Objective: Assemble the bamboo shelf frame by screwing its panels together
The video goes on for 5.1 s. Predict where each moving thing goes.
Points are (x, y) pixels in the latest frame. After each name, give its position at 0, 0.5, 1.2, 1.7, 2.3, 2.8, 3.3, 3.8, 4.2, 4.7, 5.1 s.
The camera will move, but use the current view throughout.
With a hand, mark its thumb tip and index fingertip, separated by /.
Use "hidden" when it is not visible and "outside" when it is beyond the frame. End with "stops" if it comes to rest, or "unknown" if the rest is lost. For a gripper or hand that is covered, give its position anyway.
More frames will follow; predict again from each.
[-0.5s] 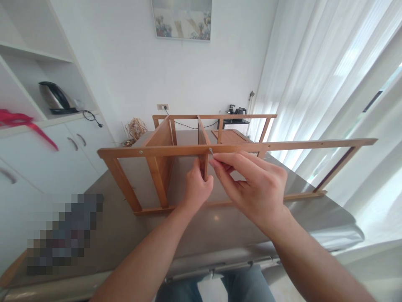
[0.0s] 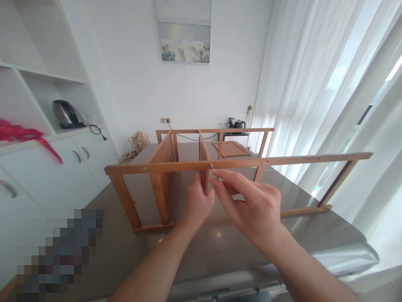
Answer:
right hand: (220, 183)/(216, 178) (219, 193)/(212, 183) (220, 194)/(214, 182) (216, 191)/(212, 182) (213, 189)/(214, 183) (218, 183)/(212, 182) (219, 181)/(216, 172) (221, 184)/(219, 180) stops

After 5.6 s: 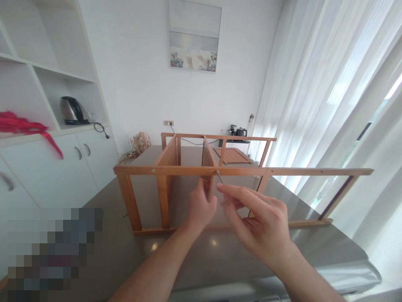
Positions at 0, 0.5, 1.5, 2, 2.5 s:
right hand: (231, 201)/(219, 192) (228, 202)/(218, 192) (224, 196)/(220, 189) (222, 192)/(219, 187) (223, 189)/(218, 185)

